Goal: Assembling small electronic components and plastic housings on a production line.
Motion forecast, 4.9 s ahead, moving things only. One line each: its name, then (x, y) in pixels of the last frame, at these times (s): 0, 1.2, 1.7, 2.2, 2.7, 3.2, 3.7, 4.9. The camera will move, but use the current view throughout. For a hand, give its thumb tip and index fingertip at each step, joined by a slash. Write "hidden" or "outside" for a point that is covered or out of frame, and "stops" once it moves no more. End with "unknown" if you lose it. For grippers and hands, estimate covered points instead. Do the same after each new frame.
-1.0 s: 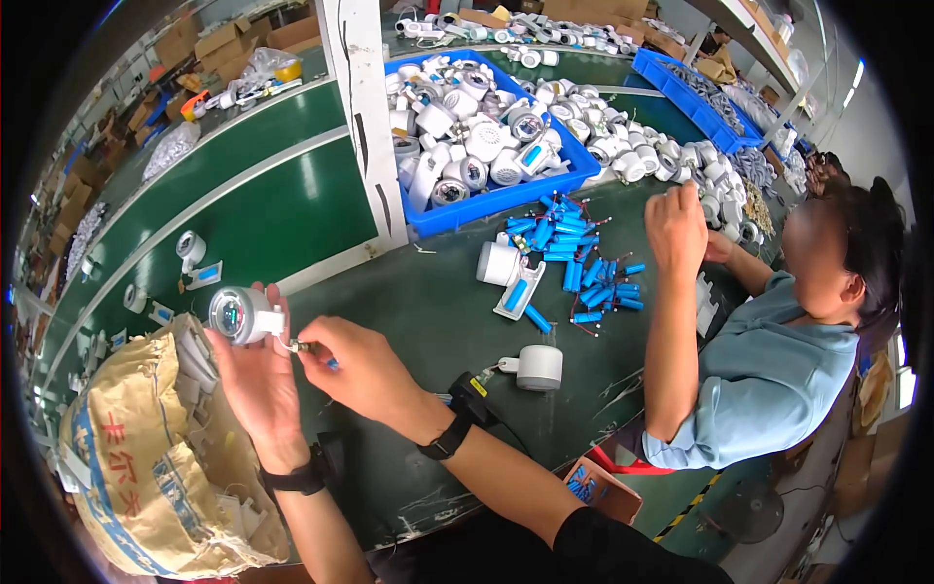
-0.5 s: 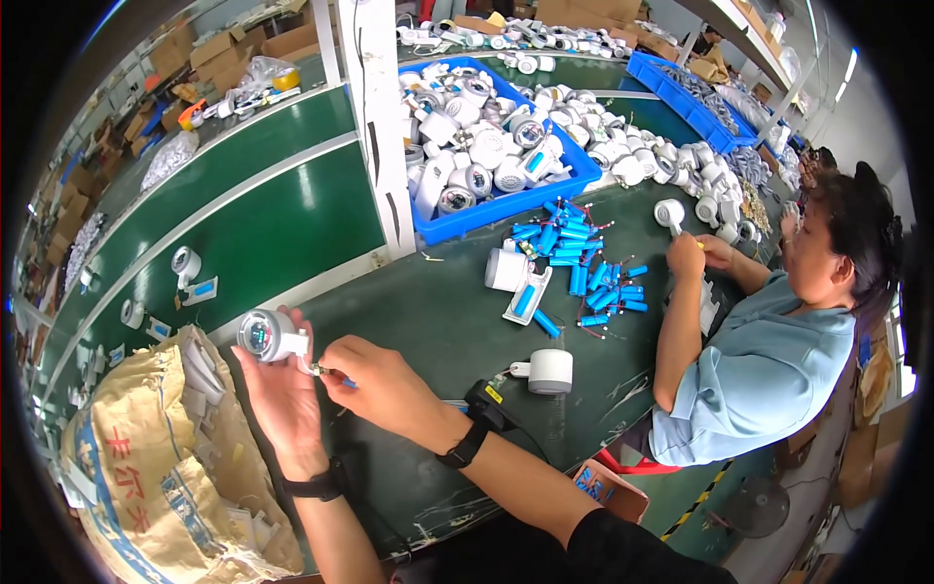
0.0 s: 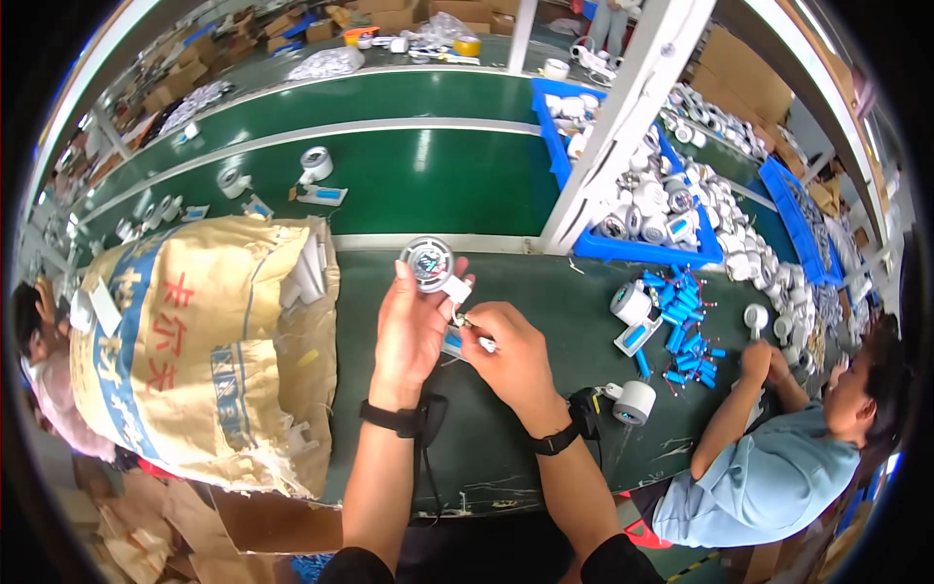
white round housing with wired battery holder: (429, 264) (441, 257) (348, 156) (325, 170) stops
white round housing with wired battery holder: (630, 304) (630, 304) (630, 304) (629, 302) (464, 316) (402, 299) (399, 304) (408, 170)
left hand: (393, 264)/(433, 248) (401, 259)/(432, 252) (333, 145)/(339, 145) (448, 202)/(446, 201) (460, 282)/(475, 287) (365, 254)/(414, 280) (358, 260)/(405, 282) (393, 130)/(405, 168)
right hand: (466, 334)/(471, 320) (468, 325)/(475, 303) (638, 344)/(647, 321) (623, 319)/(633, 278) (505, 352)/(508, 292) (450, 316)/(455, 298) (458, 317)/(468, 308) (462, 181)/(468, 173)

